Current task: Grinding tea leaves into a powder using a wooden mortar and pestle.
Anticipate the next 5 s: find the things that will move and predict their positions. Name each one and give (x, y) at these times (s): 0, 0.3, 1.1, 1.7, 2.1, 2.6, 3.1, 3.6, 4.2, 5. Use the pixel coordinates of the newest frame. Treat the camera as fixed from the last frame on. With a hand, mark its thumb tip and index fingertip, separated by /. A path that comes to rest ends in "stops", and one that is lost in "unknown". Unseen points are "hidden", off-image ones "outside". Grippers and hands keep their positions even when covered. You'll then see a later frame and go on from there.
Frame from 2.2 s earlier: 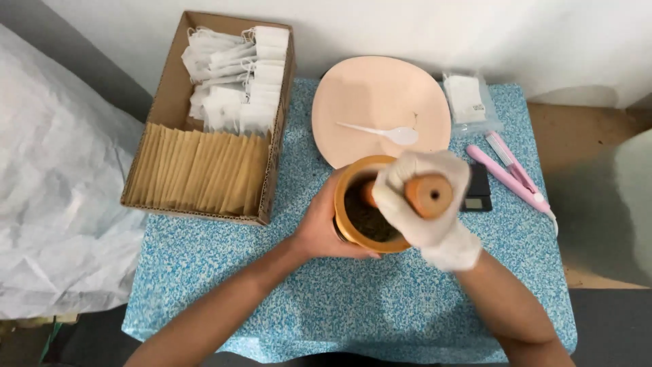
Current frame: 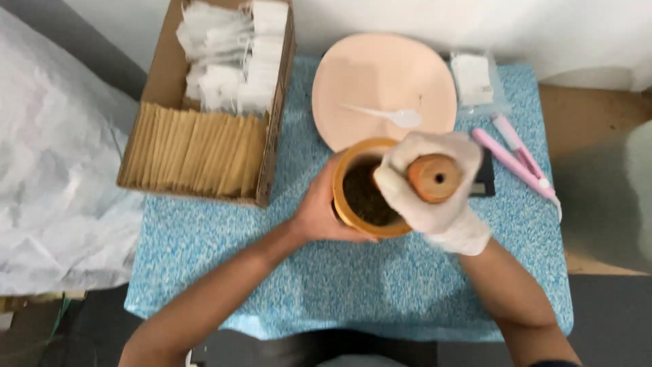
wooden pestle: (420, 180) (428, 180) (423, 194) (425, 160) (428, 163) (419, 174) (453, 165) (426, 178) (402, 185) (418, 171)
left hand: (375, 241)/(359, 152) (375, 240)/(357, 149) (371, 241)/(360, 147) (369, 243)/(350, 131) (370, 241)/(355, 135) (370, 242)/(354, 136) (369, 238)/(357, 136) (368, 237)/(355, 136) (369, 241)/(355, 139) (371, 237)/(361, 144)
right hand: (383, 169)/(404, 195) (387, 168)/(404, 190) (365, 173)/(382, 183) (392, 153)/(421, 175) (394, 147)/(419, 170) (389, 163)/(408, 177) (406, 162)/(428, 178) (378, 171)/(391, 184) (362, 195)/(370, 198) (389, 163)/(406, 186)

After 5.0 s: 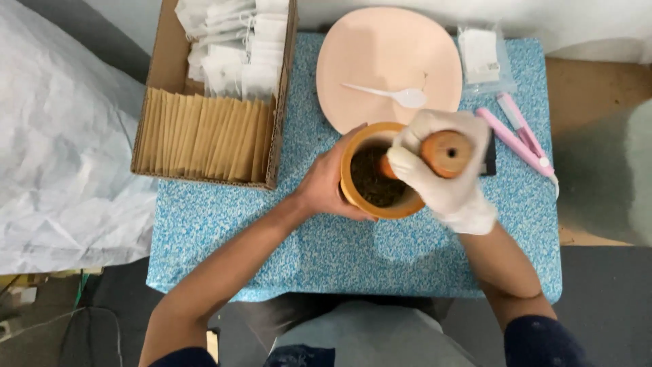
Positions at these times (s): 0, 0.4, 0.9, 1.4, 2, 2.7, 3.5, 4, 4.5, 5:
wooden pestle: (424, 159) (419, 156) (426, 165) (431, 168) (433, 175) (426, 172) (410, 168) (421, 164) (403, 161) (427, 158)
left hand: (376, 218)/(366, 128) (375, 219)/(360, 119) (375, 219)/(362, 122) (375, 219)/(360, 119) (376, 215)/(360, 112) (374, 221)/(361, 124) stops
right hand: (396, 151)/(412, 173) (387, 165)/(406, 157) (380, 164)/(391, 160) (381, 143)/(397, 151) (388, 145)/(420, 168) (384, 158)/(412, 169) (382, 148)/(400, 160) (380, 151)/(402, 162) (364, 177)/(385, 170) (388, 156)/(407, 153)

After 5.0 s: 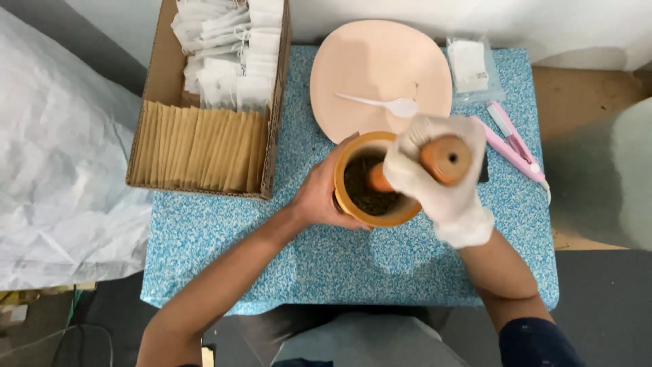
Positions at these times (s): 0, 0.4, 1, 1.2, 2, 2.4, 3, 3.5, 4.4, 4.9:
wooden pestle: (420, 167) (412, 158) (402, 155) (405, 161) (400, 161) (404, 170) (400, 163) (412, 164) (409, 167) (420, 158)
right hand: (382, 165)/(401, 162) (379, 146)/(395, 163) (370, 157)/(397, 159) (369, 167)/(383, 163) (364, 153)/(382, 151) (363, 156)/(384, 166) (375, 173)/(403, 184) (390, 148)/(405, 168) (376, 142)/(396, 166) (378, 143)/(395, 151)

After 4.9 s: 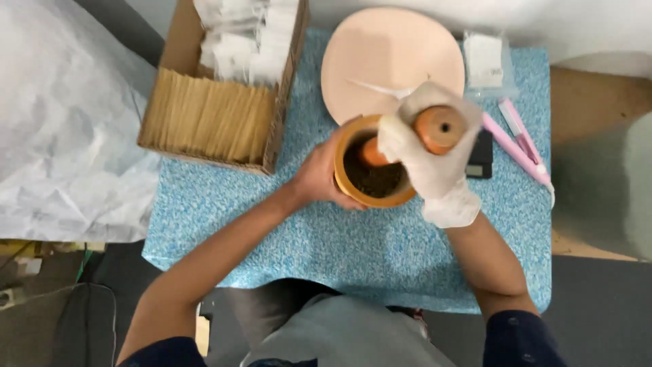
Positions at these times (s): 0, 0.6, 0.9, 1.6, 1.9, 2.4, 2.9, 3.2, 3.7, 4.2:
wooden pestle: (414, 140) (422, 139) (422, 150) (415, 135) (439, 154) (425, 146) (416, 158) (428, 154) (409, 158) (431, 160)
right hand: (374, 122)/(390, 131) (378, 132)/(395, 131) (391, 119)/(430, 94) (447, 93)/(419, 129) (440, 111)/(417, 156) (431, 117)/(419, 161) (452, 119)/(419, 153) (457, 107)/(432, 148) (453, 118)/(429, 157) (438, 125)/(424, 165)

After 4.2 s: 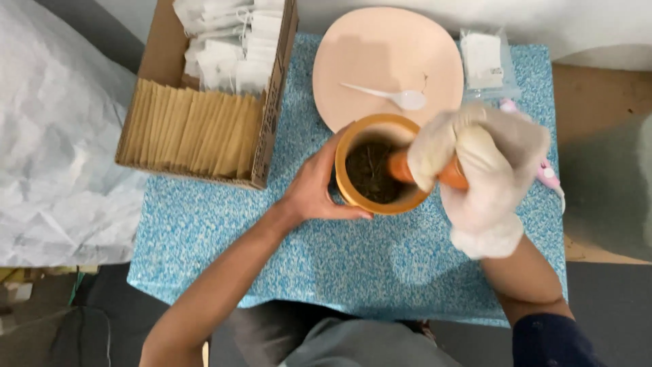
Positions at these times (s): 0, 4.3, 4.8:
wooden pestle: (434, 167) (442, 152) (454, 177)
right hand: (441, 127)/(426, 173) (419, 141)/(426, 153) (481, 133)/(459, 168)

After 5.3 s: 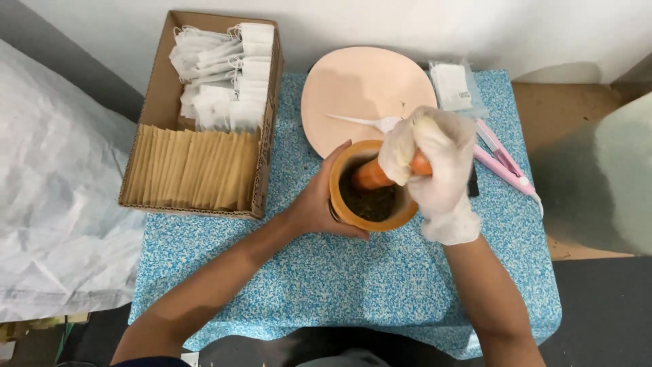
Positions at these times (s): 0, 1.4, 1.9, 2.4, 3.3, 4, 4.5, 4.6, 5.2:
wooden pestle: (399, 166) (415, 147) (414, 170) (422, 193) (414, 165) (406, 181) (406, 170) (421, 179) (407, 172)
right hand: (464, 129)/(430, 174) (445, 125)/(425, 182) (412, 161)/(423, 190) (441, 203)/(452, 174) (418, 145)/(416, 178) (420, 160)/(413, 191) (416, 136)/(414, 184) (418, 145)/(419, 176) (413, 139)/(398, 174)

